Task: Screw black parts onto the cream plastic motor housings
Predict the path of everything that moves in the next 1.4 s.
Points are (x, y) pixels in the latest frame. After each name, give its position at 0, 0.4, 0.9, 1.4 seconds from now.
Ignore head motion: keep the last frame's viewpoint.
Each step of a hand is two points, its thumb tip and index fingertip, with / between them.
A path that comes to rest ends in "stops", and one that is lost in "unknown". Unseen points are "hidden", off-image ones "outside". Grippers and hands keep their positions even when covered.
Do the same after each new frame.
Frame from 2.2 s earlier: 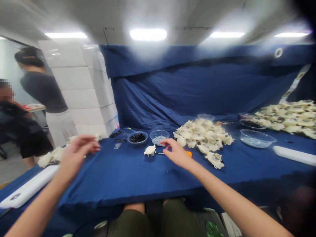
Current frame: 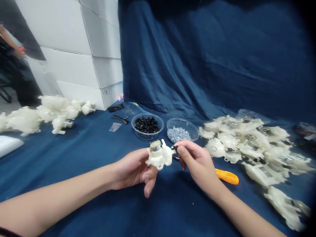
cream motor housing with black part attached: (159, 155) (156, 161) (154, 158) (149, 153)
left hand: (157, 150)/(161, 170) (155, 143)/(169, 155) (158, 147)/(161, 162) (162, 149)/(163, 150)
right hand: (177, 148)/(173, 150) (169, 159)/(169, 156) (168, 157)/(168, 157) (168, 153)/(166, 150)

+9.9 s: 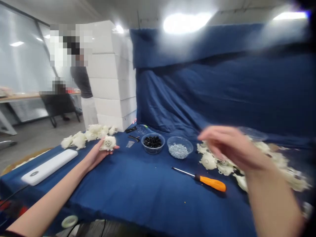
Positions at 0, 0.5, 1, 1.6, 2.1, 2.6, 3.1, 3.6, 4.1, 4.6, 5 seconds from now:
cream plastic motor housing: (109, 143) (164, 152) (165, 159) (165, 158) (165, 161) (165, 159) (165, 160) (164, 164) (160, 164) (160, 164) (160, 158)
small black plastic part: hidden hidden hidden hidden hidden hidden hidden hidden hidden (154, 138) (168, 144)
left hand: (107, 138)/(115, 140) (161, 145)/(170, 150) (162, 152)/(167, 146) (162, 153)/(168, 147) (162, 152)/(169, 151) (163, 150)/(169, 150) (163, 154)/(168, 151) (163, 156)/(169, 154) (161, 156)/(167, 154) (160, 156)/(166, 155) (159, 151)/(164, 149)
right hand: (201, 135)/(196, 139) (176, 154)/(173, 155) (176, 151)/(172, 150) (173, 160)/(171, 155) (178, 156)/(175, 152) (179, 154)/(176, 151) (182, 148)/(180, 146) (173, 145)/(172, 147) (152, 142)/(154, 141) (154, 139)/(155, 138) (167, 145)/(169, 146)

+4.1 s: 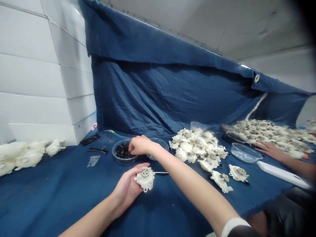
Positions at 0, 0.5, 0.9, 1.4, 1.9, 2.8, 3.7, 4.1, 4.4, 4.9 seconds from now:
cream plastic motor housing: (145, 178) (144, 178) (144, 172) (148, 171) (146, 169) (147, 172) (149, 173) (150, 174) (150, 175) (149, 180)
small black plastic part: hidden (132, 148) (151, 152) (157, 164) (157, 157) (156, 164) (156, 164) (156, 163) (156, 165) (154, 169)
left hand: (145, 168)/(149, 163) (144, 169)/(148, 164) (142, 163)/(146, 159) (147, 169)/(148, 158) (146, 170)/(144, 158) (150, 173)/(146, 161) (154, 175)/(148, 160) (159, 182)/(152, 164) (159, 185)/(152, 169) (157, 183)/(156, 167)
right hand: (128, 153)/(131, 151) (131, 150)/(132, 147) (150, 153)/(152, 154) (158, 160)/(157, 165) (159, 157)/(160, 161) (157, 167)/(155, 161) (158, 162)/(153, 161) (158, 164)/(155, 161) (158, 165)/(155, 163) (155, 170)/(151, 167)

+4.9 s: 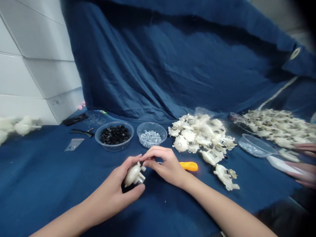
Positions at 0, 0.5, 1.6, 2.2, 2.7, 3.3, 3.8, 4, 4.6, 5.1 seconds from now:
cream plastic motor housing: (135, 174) (132, 177) (129, 190) (131, 189) (129, 189) (119, 181) (112, 183) (111, 181) (117, 175) (118, 177)
small black plastic part: (142, 163) (139, 165) (140, 173) (139, 173) (138, 175) (130, 162) (128, 160) stops
small silver screw: hidden hidden hidden hidden hidden hidden hidden (145, 135) (132, 164) (131, 165)
left hand: (144, 180)/(145, 159) (140, 169)/(137, 173) (140, 168)/(136, 162) (139, 169)/(136, 163) (140, 173)/(135, 166) (129, 162)/(125, 158) (125, 161)/(121, 157) (124, 159)/(123, 155) (125, 160)/(130, 150) (126, 162)/(132, 154)
right hand: (143, 163)/(138, 160) (139, 166)/(137, 162) (140, 176)/(137, 170) (141, 176)/(136, 170) (140, 179)/(134, 173) (154, 145)/(149, 142) (143, 138)/(147, 137) (146, 136)/(147, 136) (134, 166)/(135, 162) (131, 169)/(131, 162)

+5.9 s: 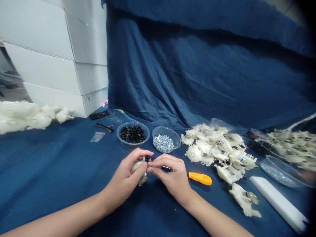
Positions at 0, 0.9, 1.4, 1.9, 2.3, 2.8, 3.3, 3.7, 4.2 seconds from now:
cream plastic motor housing: (141, 170) (145, 175) stops
small black plastic part: (147, 159) (151, 160) (148, 158) (149, 158) (150, 157) (152, 162) (152, 164) stops
small silver screw: (149, 164) hidden hidden hidden (155, 163) stops
left hand: (148, 162)/(153, 156) (151, 160)/(157, 155) (151, 161)/(152, 153) (148, 154)/(149, 147) (152, 163)/(154, 151) (152, 167)/(156, 159) (149, 166)/(157, 160) (150, 167)/(156, 160) (153, 170)/(158, 162)
right hand: (148, 169)/(148, 168) (149, 167)/(151, 166) (150, 166)/(150, 163) (152, 164)/(152, 162) (156, 166)/(155, 162) (157, 165)/(155, 162) (155, 164)/(154, 164) (157, 161)/(155, 170) (158, 161)/(158, 173)

